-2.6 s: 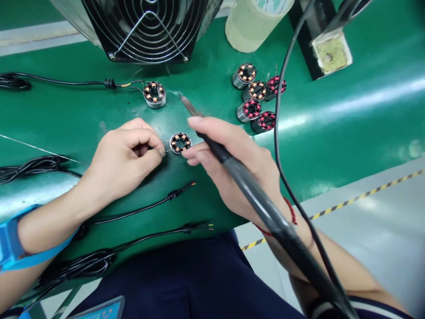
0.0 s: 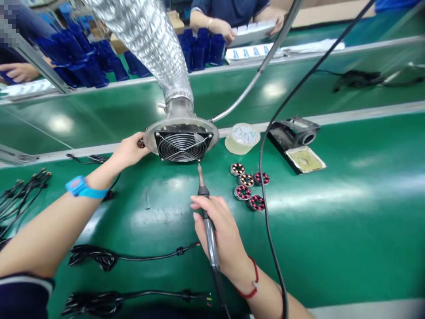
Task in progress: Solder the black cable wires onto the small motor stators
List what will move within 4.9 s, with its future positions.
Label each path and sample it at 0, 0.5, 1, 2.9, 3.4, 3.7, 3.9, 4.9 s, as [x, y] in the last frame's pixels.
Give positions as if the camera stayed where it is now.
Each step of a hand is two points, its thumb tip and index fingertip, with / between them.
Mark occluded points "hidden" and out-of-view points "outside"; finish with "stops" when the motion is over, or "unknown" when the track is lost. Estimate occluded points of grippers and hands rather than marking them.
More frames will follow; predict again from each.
soldering iron: [209, 235] [211, 213] [204, 210] [219, 243] [283, 229] [259, 213] [231, 223] [202, 222]
copper-wound stator: [141, 143] [130, 145] [115, 147] stops
red-wound stator: [242, 192] [242, 192] [242, 192] [242, 192] [242, 192] [241, 193] [212, 204] [190, 214]
black cable: [106, 188] [120, 166] [125, 168] [93, 140] [93, 140] [93, 140] [93, 140] hidden
black cable: [96, 159] [98, 145] [98, 145] [98, 145] [98, 145] [98, 145] [98, 145] hidden
black cable: [113, 257] [113, 257] [113, 257] [122, 274] [128, 258] [131, 247] [134, 239] [134, 239]
black cable: [120, 300] [120, 300] [120, 300] [120, 300] [118, 276] [117, 263] [116, 255] [116, 255]
thin silver solder wire: [60, 142] [83, 124] hidden [27, 217] hidden hidden hidden [108, 198]
left hand: [154, 147]/[151, 140] [151, 123]/[146, 116] [115, 179]/[117, 167] [93, 272]/[101, 269] unknown
right hand: [199, 213]/[189, 201] [203, 204]/[193, 193] [197, 206]/[188, 197] [199, 222]/[193, 207] [258, 210]/[249, 193] [244, 202]/[236, 190] [220, 211]/[207, 198] [190, 219]/[184, 200]

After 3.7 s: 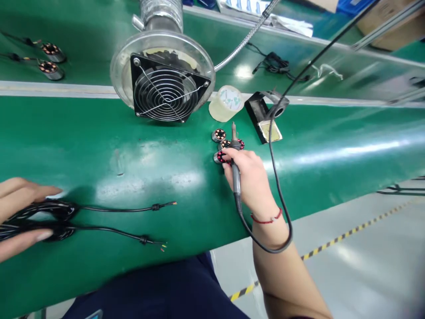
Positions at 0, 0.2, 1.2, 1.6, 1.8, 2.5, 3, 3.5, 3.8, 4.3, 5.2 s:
soldering iron: [236, 173] [213, 183] [184, 185] [184, 186] [185, 186] [210, 199] [205, 199] [201, 198] [203, 197] [204, 198] [197, 190]
red-wound stator: [221, 157] [195, 167] [172, 178] [172, 179] [173, 179] [181, 175] [181, 175] [181, 175] [181, 175] [181, 175] [178, 177]
black cable: [99, 220] [101, 211] [101, 211] [101, 211] [101, 211] [51, 203] [51, 203] [52, 202] [50, 202] [52, 202] [43, 203]
black cable: [94, 238] [96, 225] stops
thin silver solder wire: hidden hidden [50, 158] [51, 157] [50, 158] [60, 166] [60, 160] [63, 159] [65, 157] [70, 159] [55, 165]
right hand: [224, 164]/[218, 154] [202, 173]/[190, 161] [171, 183]/[165, 164] [168, 184]/[166, 165] [168, 184]/[168, 165] [189, 187]/[187, 164] [178, 192]/[186, 167] [173, 190]/[182, 166] [176, 190]/[185, 166] [177, 190]/[185, 166] [184, 181]/[184, 161]

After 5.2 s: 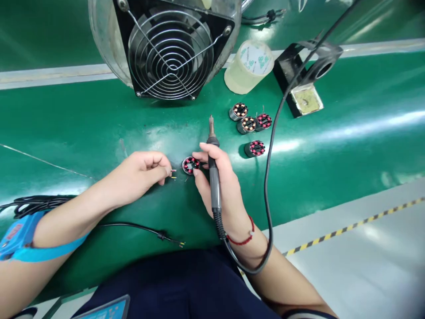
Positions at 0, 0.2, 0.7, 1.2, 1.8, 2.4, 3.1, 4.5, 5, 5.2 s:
soldering iron: [214, 180] [227, 186] [255, 218] [251, 217] [238, 203] [198, 186] [204, 182] [252, 222] [252, 217] [247, 207]
black cable: [53, 202] [54, 201] [59, 199] [59, 199] [56, 201] [46, 207] [53, 208] [72, 201] stops
thin silver solder wire: [50, 163] [48, 160] [60, 164] [66, 163] [64, 161] [47, 157] [60, 136] [83, 149] stops
left hand: [170, 171]/[167, 180] [170, 168]/[165, 178] [167, 166]/[165, 176] [166, 165]/[167, 174] [167, 164]/[167, 173] [167, 166]/[165, 168] [169, 169]/[171, 174] stops
right hand: [198, 170]/[197, 146] [205, 169]/[202, 146] [208, 200]/[219, 189] [204, 198]/[215, 186] [197, 172]/[187, 153] [181, 170]/[168, 154] [183, 169]/[173, 150] [207, 200]/[216, 192] [212, 195]/[219, 182] [204, 186]/[204, 165]

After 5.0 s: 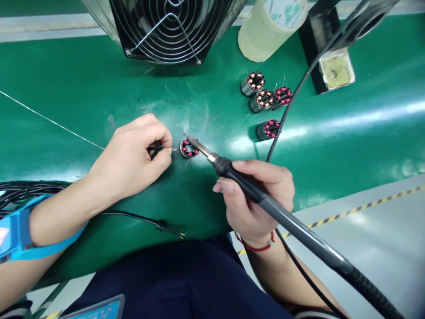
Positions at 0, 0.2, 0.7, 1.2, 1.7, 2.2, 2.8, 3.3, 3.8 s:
soldering iron: [274, 209] [271, 197] [199, 164] [208, 170] [221, 169] [211, 172] [241, 173] [286, 212] [280, 207]
black cable: [43, 187] [43, 187] [31, 189] [23, 189] [25, 191] [25, 192] [32, 189] [43, 187] [51, 186]
thin silver solder wire: [53, 121] [53, 121] [40, 117] [25, 137] [36, 91] [33, 115] [34, 122] [49, 128] [60, 129]
left hand: [163, 148]/[165, 158] [163, 148]/[165, 157] [167, 147]/[166, 153] [171, 145]/[168, 150] [169, 150]/[178, 159] [167, 150]/[169, 157] [167, 152]/[168, 156] stops
right hand: [220, 181]/[230, 165] [210, 171]/[212, 142] [183, 146]/[166, 127] [183, 149]/[169, 130] [185, 149]/[177, 124] [190, 157]/[169, 139] [204, 144]/[195, 114] [228, 189]/[234, 172] [222, 188]/[231, 172]

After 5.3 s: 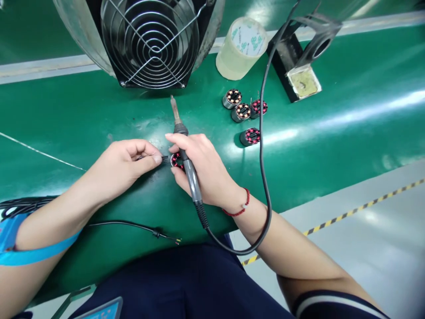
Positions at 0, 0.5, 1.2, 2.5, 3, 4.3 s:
soldering iron: [190, 170] [190, 174] [199, 171] [233, 167] [185, 181] [202, 175]
red-wound stator: [177, 160] [158, 144] [132, 120] stops
red-wound stator: [250, 137] [250, 137] [250, 137] [220, 144] [169, 168] [181, 163]
black cable: [37, 203] [36, 204] outside [43, 207] stops
thin silver solder wire: [43, 153] [37, 162] outside [18, 140] [0, 138] [22, 121]
left hand: [164, 159]/[158, 164] [165, 158]/[164, 171] [101, 106]/[117, 106] [163, 159]/[160, 168] [161, 158]/[152, 172] [157, 155]/[160, 163]
right hand: [177, 166]/[160, 140] [175, 160]/[160, 144] [181, 157]/[171, 136] [224, 157]/[216, 133] [176, 174]/[158, 159] [172, 174]/[176, 145]

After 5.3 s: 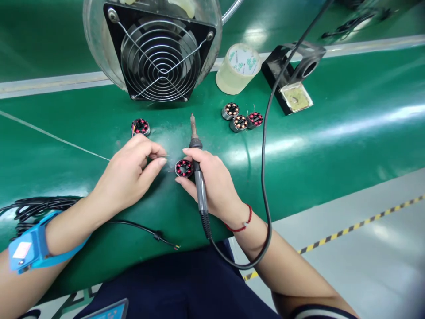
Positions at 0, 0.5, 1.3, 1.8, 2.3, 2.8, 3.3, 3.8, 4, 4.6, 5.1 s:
soldering iron: [199, 179] [205, 178] [214, 194] [221, 191] [215, 200] [252, 210] [257, 213] [257, 214] [247, 208] [203, 170] [200, 177]
black cable: [112, 221] [45, 230] [43, 213] [42, 212] [41, 211] [51, 208] [60, 205] [63, 204] [63, 204] [52, 207] [52, 208]
thin silver solder wire: [56, 138] [178, 227] [47, 162] [45, 162] [42, 171] [67, 151] [83, 157] [86, 157] [85, 158] [75, 156] [72, 161]
left hand: [161, 158]/[163, 162] [165, 232]/[170, 225] [172, 185]/[164, 189] [173, 173]/[165, 185] [179, 188]/[172, 197] [173, 167]/[170, 175] [173, 165]/[171, 174] [173, 165]/[171, 173] [174, 164]/[172, 173] [170, 163]/[169, 171] [166, 166]/[163, 178]
right hand: [176, 175]/[179, 152] [196, 174]/[182, 148] [183, 185]/[186, 157] [178, 181]/[190, 151] [179, 189]/[184, 162] [214, 190]/[222, 178] [211, 198]/[221, 186] [216, 196]/[224, 182] [208, 191]/[213, 174] [188, 163]/[176, 144] [185, 167]/[169, 146]

